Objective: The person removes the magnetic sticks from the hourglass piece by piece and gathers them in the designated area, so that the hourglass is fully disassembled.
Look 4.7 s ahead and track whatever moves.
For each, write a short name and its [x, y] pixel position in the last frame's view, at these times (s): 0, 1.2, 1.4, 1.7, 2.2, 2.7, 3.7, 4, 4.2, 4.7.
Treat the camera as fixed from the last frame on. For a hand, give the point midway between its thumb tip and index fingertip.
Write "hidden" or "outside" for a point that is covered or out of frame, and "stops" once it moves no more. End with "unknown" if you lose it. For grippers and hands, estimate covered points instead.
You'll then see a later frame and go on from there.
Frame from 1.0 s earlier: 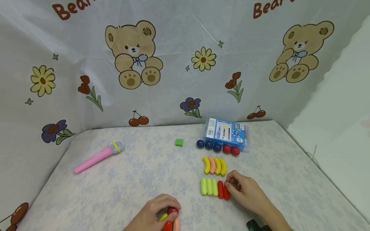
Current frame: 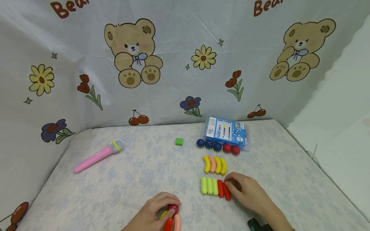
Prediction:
red straight magnetic stick: [168, 225] [176, 223] [176, 223] [178, 224] [184, 226] [187, 223] [181, 220] [186, 214] [187, 214] [185, 219]
red magnetic ball: [173, 209] [174, 207] [174, 207] [174, 207] [175, 211] [173, 210] [164, 213] [169, 210] stops
pink curved magnetic stick: [177, 223] [183, 221] [183, 221] [184, 221] [189, 221] [189, 216] [182, 213] [187, 209] stops
yellow curved magnetic stick: [163, 216] [166, 225] [166, 225] [167, 225] [172, 226] [174, 226] [172, 229] [181, 227] stops
right hand: [227, 184] [220, 188] [219, 188] [216, 191] [203, 209] [196, 230] [193, 230] [195, 228] stops

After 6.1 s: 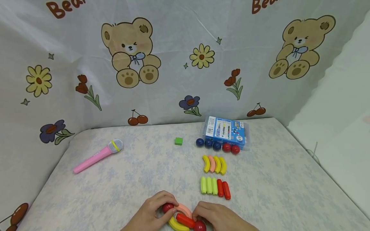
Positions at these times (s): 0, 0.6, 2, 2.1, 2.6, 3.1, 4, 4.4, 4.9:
red straight magnetic stick: [186, 221] [185, 221] [185, 223] [184, 224] [185, 222] [186, 219] [190, 223] [189, 214] [201, 201]
red magnetic ball: [199, 227] [200, 227] [200, 226] [200, 226] [198, 227] [201, 223] [205, 218] [208, 218] [207, 204]
right hand: [195, 230] [195, 230] outside outside outside [198, 227] [198, 223] [199, 222] [201, 207]

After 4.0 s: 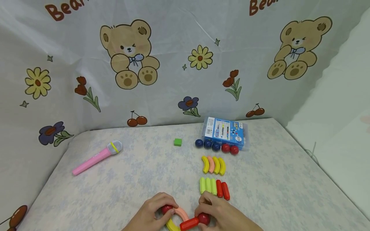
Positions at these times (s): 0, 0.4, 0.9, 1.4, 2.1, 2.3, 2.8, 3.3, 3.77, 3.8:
red straight magnetic stick: [189, 224] [189, 215] [200, 202] stops
red magnetic ball: [204, 219] [206, 218] [206, 204] [223, 177] [241, 157] [243, 154] [241, 152] stops
right hand: [197, 224] [198, 223] [201, 208] [223, 178] [244, 156] [247, 153] [249, 157] [246, 157] [216, 189] [214, 192]

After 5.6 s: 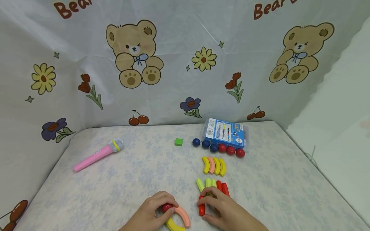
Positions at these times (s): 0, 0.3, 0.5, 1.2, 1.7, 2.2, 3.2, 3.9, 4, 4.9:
red straight magnetic stick: [202, 205] [202, 207] [203, 208] [203, 209] [203, 208] [204, 207] [205, 201] [220, 190] [225, 186] [231, 192]
right hand: [199, 214] [201, 215] [201, 216] [201, 216] [202, 216] [201, 216] [205, 209] [221, 191] [225, 189] [221, 195]

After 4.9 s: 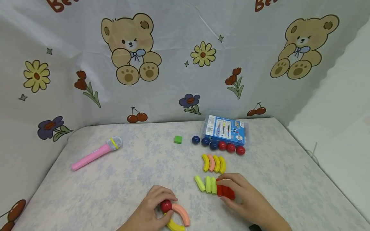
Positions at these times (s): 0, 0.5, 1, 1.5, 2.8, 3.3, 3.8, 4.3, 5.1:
red magnetic ball: [166, 206] [179, 207] [176, 205] stops
pink curved magnetic stick: [183, 213] [179, 222] [176, 218] [183, 220] [191, 220] [209, 195] [234, 172] [235, 170] [233, 169]
yellow curved magnetic stick: [174, 226] [163, 222] [164, 214] [166, 220] [163, 219] stops
right hand: [220, 194] outside [176, 225] outside outside [204, 204] [231, 176] [234, 174] [235, 173]

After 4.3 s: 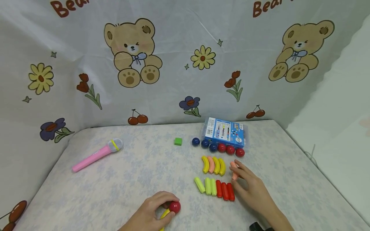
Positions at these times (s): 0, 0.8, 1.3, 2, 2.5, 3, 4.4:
pink curved magnetic stick: [235, 171] [233, 170] [228, 168] stops
yellow curved magnetic stick: [164, 217] [164, 217] [164, 217] [165, 220] [173, 224] [176, 227] [201, 228]
right hand: [234, 175] [235, 174] [232, 175] [219, 186] [204, 205] outside [197, 227]

